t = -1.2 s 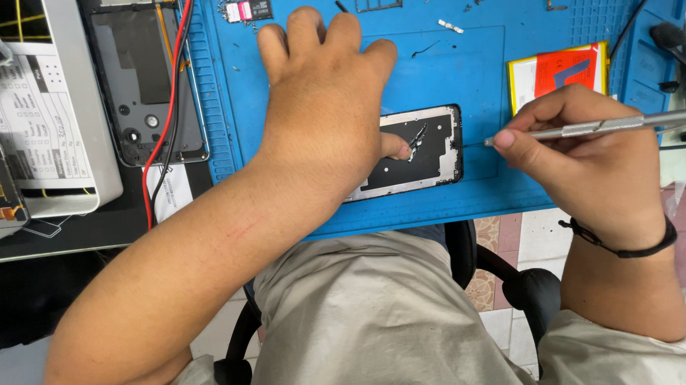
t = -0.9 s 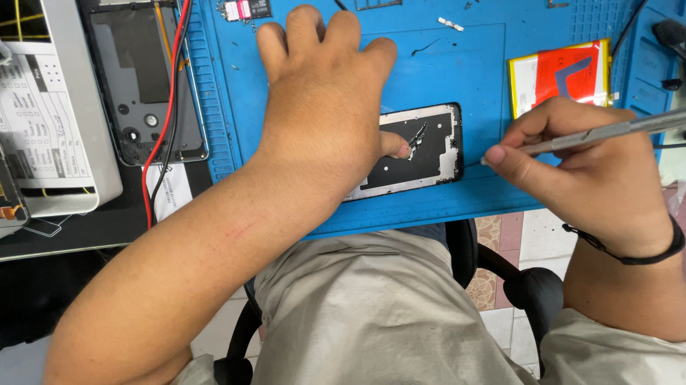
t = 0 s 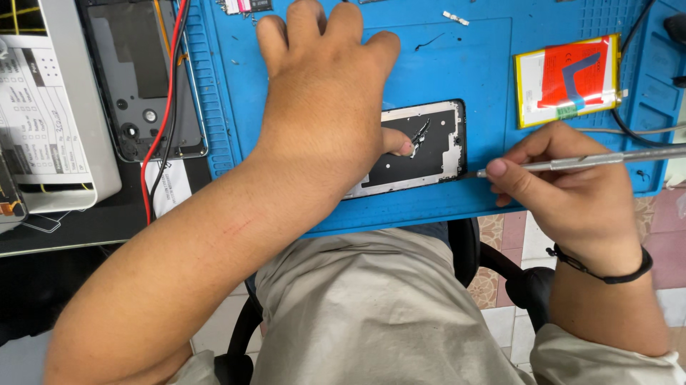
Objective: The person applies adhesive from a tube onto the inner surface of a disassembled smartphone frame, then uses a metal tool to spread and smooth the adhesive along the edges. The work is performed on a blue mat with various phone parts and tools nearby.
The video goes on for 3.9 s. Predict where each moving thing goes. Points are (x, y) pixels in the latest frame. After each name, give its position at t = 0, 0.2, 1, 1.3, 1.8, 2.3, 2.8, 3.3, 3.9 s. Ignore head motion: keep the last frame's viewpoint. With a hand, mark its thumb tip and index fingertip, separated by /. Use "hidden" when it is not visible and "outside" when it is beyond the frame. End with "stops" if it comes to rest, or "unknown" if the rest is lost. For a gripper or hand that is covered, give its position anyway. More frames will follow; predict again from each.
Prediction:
silver metal precision knife: (586, 161) (579, 162) (512, 186) (477, 199) outside outside outside outside (587, 207)
left hand: (403, 148)/(387, 53) (404, 148)/(385, 57) (404, 146)/(381, 66) (402, 144)/(379, 67) (412, 148)/(392, 60) (412, 146)/(397, 54) (414, 146)/(395, 54) (408, 155)/(392, 61) (390, 152)/(384, 61)
right hand: (495, 168)/(512, 167) (489, 169)/(503, 168) (437, 180)/(450, 188) (419, 197)/(429, 198) outside (678, 212)/(678, 223) outside/(677, 222) outside/(678, 248) (538, 205)/(532, 191)

